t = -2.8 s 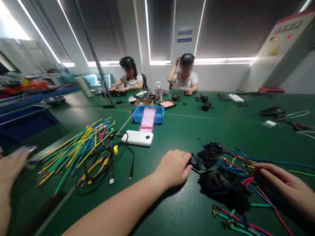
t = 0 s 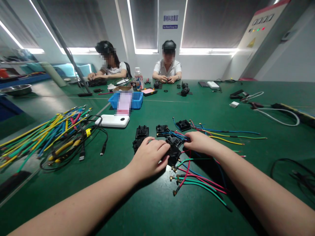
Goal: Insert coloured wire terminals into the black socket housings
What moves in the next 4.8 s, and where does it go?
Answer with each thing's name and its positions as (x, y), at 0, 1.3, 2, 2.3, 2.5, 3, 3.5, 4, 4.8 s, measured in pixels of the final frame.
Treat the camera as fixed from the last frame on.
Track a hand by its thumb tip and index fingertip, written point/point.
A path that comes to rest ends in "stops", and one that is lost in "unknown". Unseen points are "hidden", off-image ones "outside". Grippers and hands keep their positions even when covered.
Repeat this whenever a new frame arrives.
black socket housing: (165, 151) hidden (147, 137) (147, 134) (147, 131) (150, 127) stops
black socket housing: (163, 130) (163, 130) (163, 130) (153, 123) (153, 120) (154, 117) stops
black socket housing: (174, 152) (174, 138) (171, 131) (170, 129) (168, 127) (166, 123) (163, 120) stops
bunch of blue and red wires: (199, 144) (202, 137) (195, 128) (193, 130) (191, 129) (192, 134) (193, 147) (193, 150) (190, 144)
bunch of green and red wires: (194, 181) (194, 181) (194, 181) (194, 181) (194, 181) (194, 181) (194, 181) (194, 181) (184, 150)
left hand: (168, 157)/(170, 149) (170, 146)/(171, 143) (176, 148)/(176, 145) (172, 143)/(175, 141) (172, 137)/(174, 134) (173, 128)/(174, 125) (165, 148)/(169, 145) (156, 155)/(161, 155) (157, 155)/(163, 154)
right hand: (185, 144)/(185, 144) (184, 130)/(190, 133) (186, 123)/(193, 127) (186, 124)/(190, 128) (186, 126)/(189, 130) (189, 131)/(190, 136) (190, 138)/(193, 141) (192, 160)/(186, 139) (180, 153)/(183, 142)

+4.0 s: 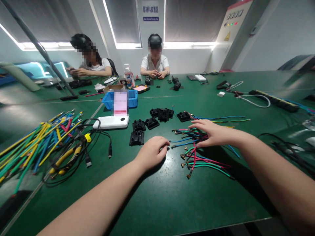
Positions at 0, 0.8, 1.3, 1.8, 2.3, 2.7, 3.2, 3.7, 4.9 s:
bunch of blue and red wires: (201, 136) (197, 132) (195, 133) (195, 133) (195, 133) (192, 135) (197, 136) stops
bunch of green and red wires: (203, 161) (189, 140) (184, 138) (184, 138) (184, 138) (185, 140) (187, 141) stops
right hand: (198, 146)/(189, 130) (186, 142)/(186, 133) (179, 113)/(178, 110) (192, 105)/(193, 103) (198, 118)/(198, 115) (200, 152)/(193, 131) (198, 126)/(196, 121) (200, 125)/(197, 125) (208, 122)/(204, 123)

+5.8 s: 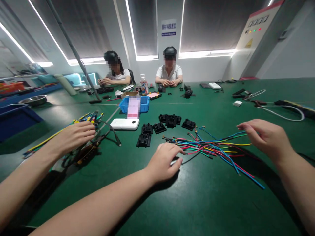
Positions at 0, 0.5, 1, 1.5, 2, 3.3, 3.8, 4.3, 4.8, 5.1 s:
bunch of blue and red wires: (207, 146) (207, 146) (207, 146) (207, 146) (199, 147) (199, 148) (202, 149) stops
bunch of green and red wires: (197, 151) (197, 151) (197, 151) (197, 151) (187, 149) (187, 149) (190, 151) stops
left hand: (181, 161)/(184, 156) (175, 152)/(169, 154) (174, 151)/(169, 151) (174, 156)/(170, 153) (174, 154)/(176, 148) (171, 150)/(175, 148) (168, 150)/(171, 148) (168, 153)/(172, 151) stops
right hand: (244, 129)/(238, 131) (246, 135)/(234, 132) (205, 179)/(193, 147) (200, 162)/(192, 132) (199, 157)/(194, 133) (198, 142)/(201, 144) (202, 141)/(204, 140) (204, 140)/(206, 143) (215, 135)/(214, 139) (207, 144)/(204, 147)

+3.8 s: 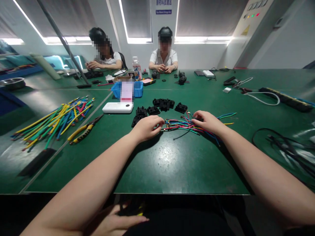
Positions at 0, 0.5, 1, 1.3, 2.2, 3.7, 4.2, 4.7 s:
black socket housing: (136, 121) (136, 121) (136, 121) (136, 121) (142, 120) (168, 135) stops
left hand: (160, 127)/(164, 125) (161, 129)/(164, 129) (160, 129)/(164, 128) (161, 130)/(164, 129) (147, 123)/(141, 117) (140, 211)/(141, 215) unknown
right hand: (192, 120)/(194, 119) (193, 119)/(195, 123) (203, 111)/(202, 115) (195, 120)/(193, 123) (188, 129)/(181, 123) (188, 125)/(184, 123) stops

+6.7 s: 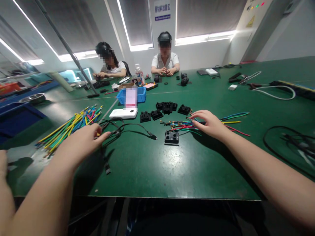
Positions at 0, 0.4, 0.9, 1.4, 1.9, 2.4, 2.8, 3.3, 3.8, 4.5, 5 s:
black socket housing: (172, 138) (172, 138) (172, 138) (172, 138) (172, 138) (172, 138) (172, 138) (172, 138) (172, 138) (175, 142) (176, 143)
black USB cable with yellow tag: (112, 133) (110, 135) (101, 129) (103, 134) stops
left hand: (109, 134)/(99, 138) (115, 131)/(115, 132) (146, 126)/(143, 128) (151, 121)/(150, 124) (172, 137)/(172, 133) (158, 121)/(157, 117) (164, 126)/(164, 121) (160, 123)/(159, 120) (156, 123)/(156, 121) (176, 144)/(175, 137) (177, 146)/(176, 138)
right hand: (193, 123)/(190, 120) (192, 123)/(190, 122) (193, 125)/(188, 122) (196, 125)/(191, 120) (195, 124)/(190, 120) (191, 127)/(187, 126) (193, 126)/(189, 118) (189, 115)/(189, 116) (187, 129)/(189, 130) (202, 117)/(200, 118) (189, 126)/(189, 126)

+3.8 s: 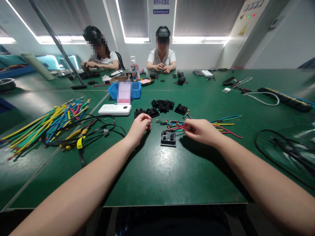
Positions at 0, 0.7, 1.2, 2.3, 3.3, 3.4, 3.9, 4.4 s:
black socket housing: (168, 138) (172, 143) (173, 145) (171, 141) stops
left hand: (153, 122)/(152, 120) (174, 146)/(172, 138) (175, 148)/(173, 139) (168, 135)/(169, 134) (168, 137)/(167, 138) (168, 137)/(167, 138) (167, 139)/(167, 140) (167, 141)/(167, 141)
right hand: (185, 131)/(187, 131) (200, 118)/(197, 119) (186, 126)/(187, 127) (184, 133)/(184, 133) (180, 143)/(180, 143) stops

